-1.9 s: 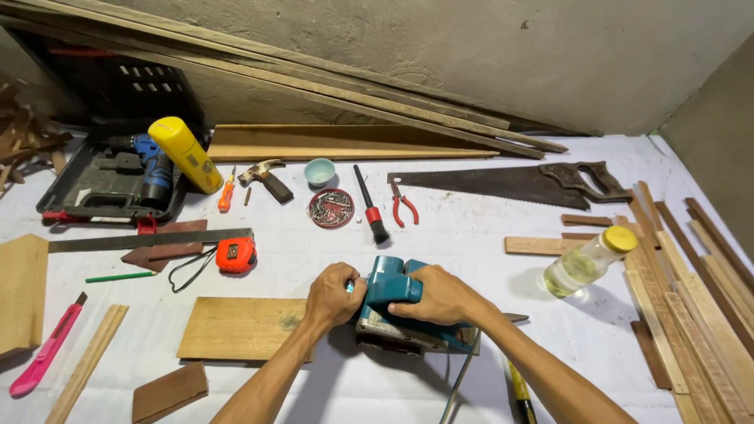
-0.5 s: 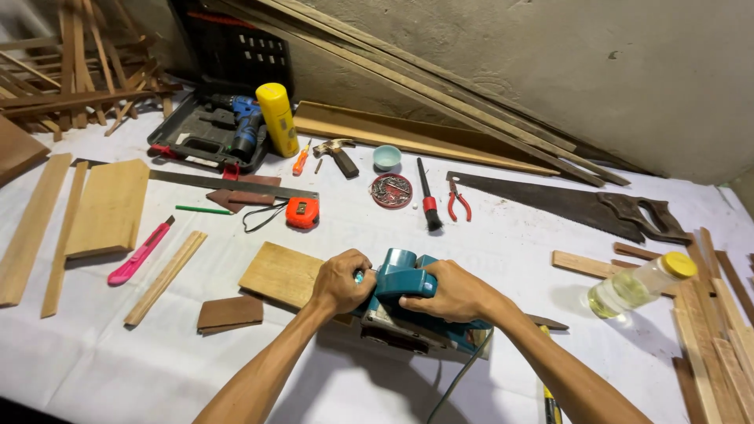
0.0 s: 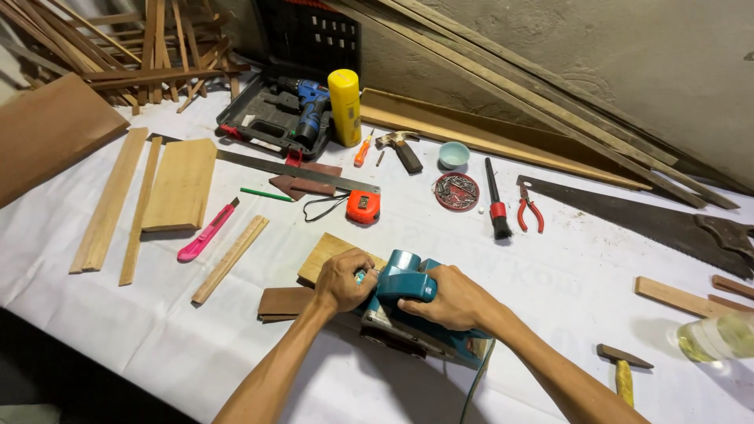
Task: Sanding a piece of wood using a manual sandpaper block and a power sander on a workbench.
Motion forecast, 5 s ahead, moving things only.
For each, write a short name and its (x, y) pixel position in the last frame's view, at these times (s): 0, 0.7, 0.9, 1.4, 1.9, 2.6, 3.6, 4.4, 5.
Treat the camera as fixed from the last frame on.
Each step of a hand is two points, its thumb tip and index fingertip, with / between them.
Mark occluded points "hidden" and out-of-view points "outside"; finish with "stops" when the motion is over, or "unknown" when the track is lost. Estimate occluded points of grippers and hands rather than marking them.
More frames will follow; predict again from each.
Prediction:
teal electric planer/sander: (412, 309) (326, 274) (320, 273) (353, 290) (450, 336) (377, 301) (380, 303) (440, 309) (383, 266)
left hand: (373, 272)/(368, 273) (291, 240)/(290, 243) (290, 239)/(289, 243) (323, 248)/(320, 251) (414, 287)/(407, 292) (345, 259)/(341, 264) (350, 260)/(347, 264) (406, 263)/(398, 272) (351, 228)/(351, 232)
right hand: (403, 306)/(420, 295) (299, 266)/(324, 260) (292, 266)/(307, 260) (329, 284)/(356, 279) (438, 330)/(456, 328) (358, 295)/(381, 289) (362, 296)/(383, 298) (429, 300)/(449, 303) (368, 256)/(389, 250)

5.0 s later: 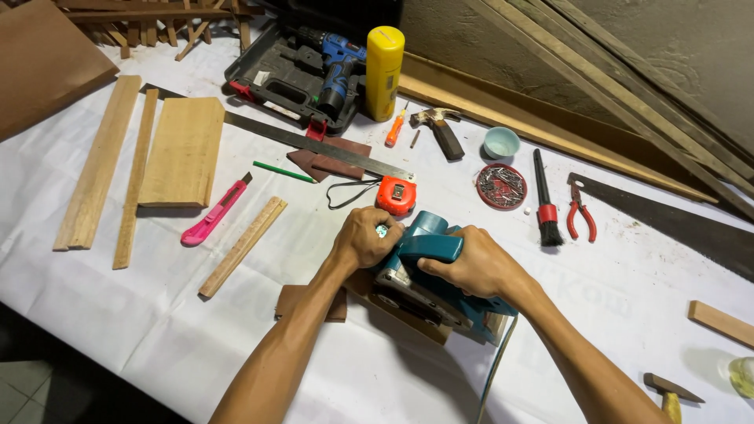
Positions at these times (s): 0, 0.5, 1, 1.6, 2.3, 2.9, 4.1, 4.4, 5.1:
teal electric planer/sander: (436, 277) (383, 249) (397, 276) (499, 372) (460, 352) (362, 298) (537, 383) (558, 393) (471, 317)
left hand: (400, 227)/(395, 230) (348, 203)/(346, 208) (360, 225)/(353, 231) (455, 306)/(445, 309) (418, 288)/(408, 292) (325, 245)/(321, 248) (498, 308)/(481, 307) (519, 316)/(500, 315) (435, 258)/(425, 262)
right hand: (424, 268)/(443, 258) (364, 237)/(385, 231) (380, 268)/(399, 266) (491, 367)/(506, 358) (446, 346)/(474, 350) (336, 289)/(365, 286) (526, 376)/(548, 383) (550, 383)/(571, 393) (462, 306)/(482, 305)

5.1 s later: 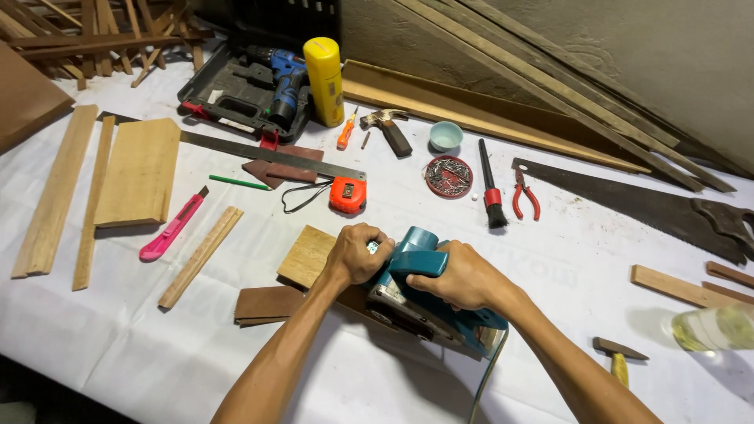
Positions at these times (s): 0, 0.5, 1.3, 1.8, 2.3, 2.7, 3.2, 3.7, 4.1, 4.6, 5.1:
teal electric planer/sander: (428, 293) (347, 253) (349, 274) (413, 337) (433, 351) (381, 328) (327, 293) (311, 282) (343, 297) (425, 343) (441, 347)
left hand: (390, 243)/(384, 248) (312, 210)/(311, 214) (312, 227)/(312, 233) (374, 280)/(367, 285) (396, 293)/(389, 297) (346, 273)/(342, 274) (292, 245)/(290, 248) (279, 237)/(279, 240) (312, 247)/(310, 249) (388, 284)/(380, 288) (405, 288)/(396, 294)
right hand: (413, 282)/(435, 280) (325, 243)/(353, 236) (323, 266)/(354, 269) (395, 332)/(419, 326) (417, 344)/(442, 340) (360, 321)/(394, 327) (295, 282)/(329, 284) (271, 281)/(270, 241) (313, 292)/(309, 257) (404, 346)/(396, 299) (424, 348)/(415, 301)

